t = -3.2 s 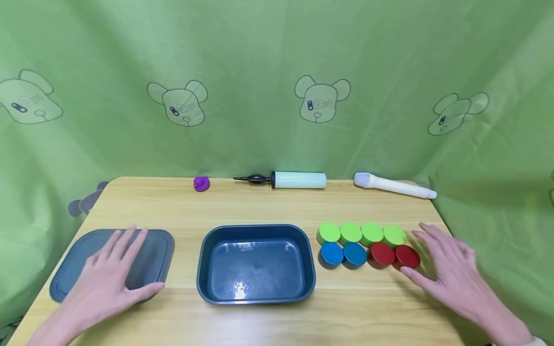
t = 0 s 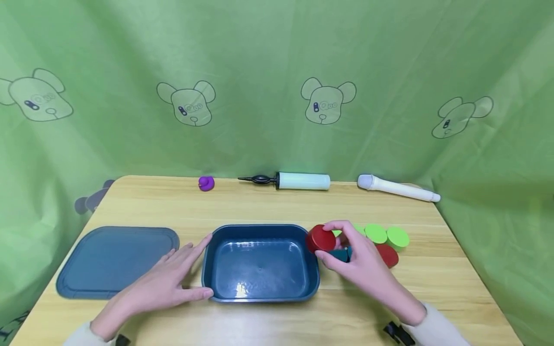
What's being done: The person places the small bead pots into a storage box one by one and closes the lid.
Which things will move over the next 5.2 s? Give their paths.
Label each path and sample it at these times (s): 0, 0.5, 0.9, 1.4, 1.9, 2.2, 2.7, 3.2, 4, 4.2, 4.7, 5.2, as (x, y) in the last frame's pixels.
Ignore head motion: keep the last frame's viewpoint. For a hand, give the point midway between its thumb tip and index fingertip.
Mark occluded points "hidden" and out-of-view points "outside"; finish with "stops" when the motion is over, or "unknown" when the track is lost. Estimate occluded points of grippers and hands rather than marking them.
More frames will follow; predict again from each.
red bead pot: (321, 239) (282, 244) (263, 250) (244, 252) (234, 254) (229, 251) (226, 248) stops
right hand: (332, 240) (294, 245) (276, 250) (257, 252) (250, 256) (247, 254) (246, 253) (262, 243) (350, 234) (370, 232) (400, 243) (398, 255)

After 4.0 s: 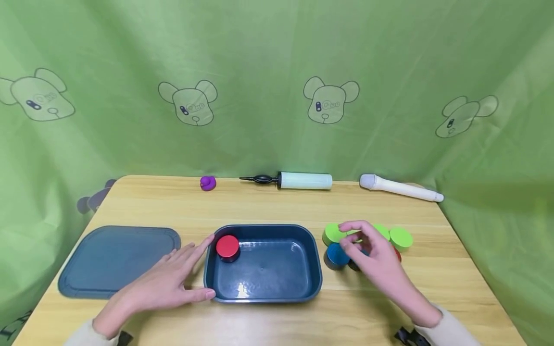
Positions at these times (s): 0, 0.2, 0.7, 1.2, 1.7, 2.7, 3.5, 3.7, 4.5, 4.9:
red bead pot: (398, 256) (398, 256) (398, 256) (388, 257) (386, 256) (388, 255) (362, 240) (348, 239) (299, 239) (277, 243)
right hand: (352, 234) (373, 232) (403, 243) (401, 256) (395, 257) (400, 252) (376, 234) (363, 234) (314, 238) (290, 241)

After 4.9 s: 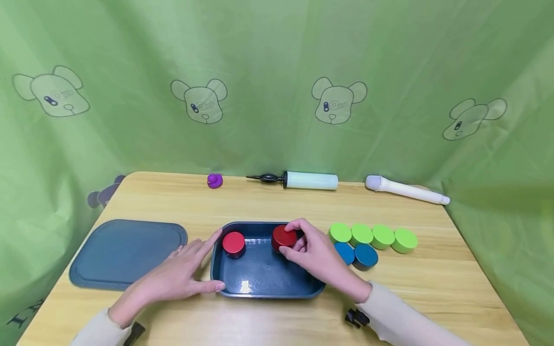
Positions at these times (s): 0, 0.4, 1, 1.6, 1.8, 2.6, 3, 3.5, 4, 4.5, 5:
red bead pot: (284, 239) (265, 242) stops
right hand: (296, 239) (279, 242) (276, 247) (279, 245) (280, 243) (304, 232) (323, 231) (352, 235) (375, 245) (375, 255) (375, 257)

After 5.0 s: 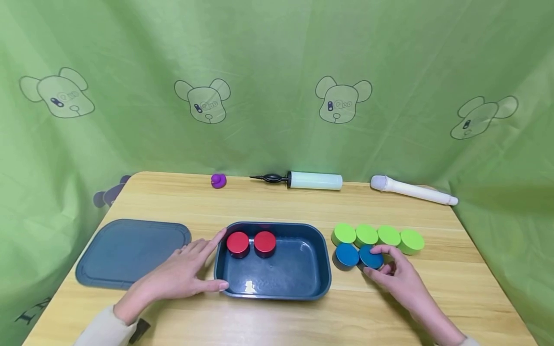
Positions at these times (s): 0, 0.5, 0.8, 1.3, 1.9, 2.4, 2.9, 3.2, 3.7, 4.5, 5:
blue bead pot: (370, 258) (372, 257) (374, 257) (378, 244) (349, 232) (325, 232) (302, 235) (289, 243) (283, 245) stops
right hand: (380, 259) (382, 257) (384, 256) (389, 243) (363, 233) (338, 235) (314, 238) (303, 246) (298, 249) (301, 246) (317, 240)

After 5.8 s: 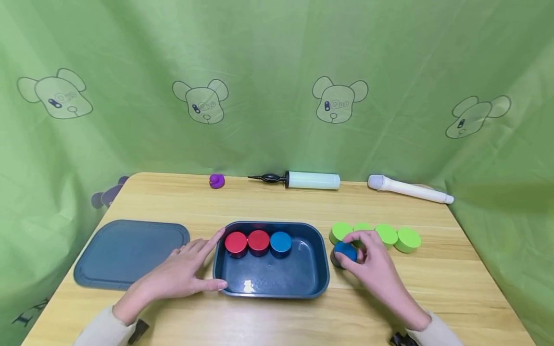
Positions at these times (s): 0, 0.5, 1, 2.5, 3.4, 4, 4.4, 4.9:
blue bead pot: (344, 254) (344, 254) (345, 254) (316, 241) (303, 250) (303, 245) stops
right hand: (351, 247) (355, 254) (354, 258) (328, 242) (317, 253) (319, 250) (318, 248) (326, 241)

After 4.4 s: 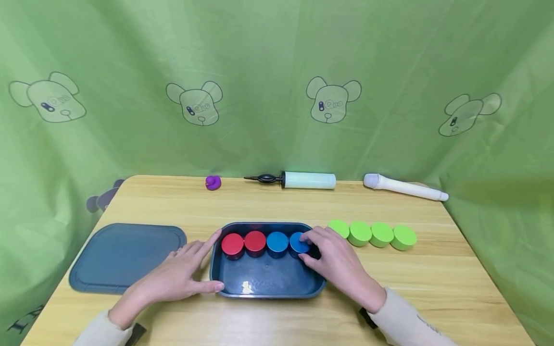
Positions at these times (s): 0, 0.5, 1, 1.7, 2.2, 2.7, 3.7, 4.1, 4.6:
lime green bead pot: (403, 237) (403, 237) (403, 237) (403, 237) (403, 237) (405, 238) (410, 237) (416, 235) (404, 233)
right hand: (314, 247) (323, 240) (344, 237) (385, 232) (407, 232) (414, 239) (420, 236) (427, 234) (415, 234)

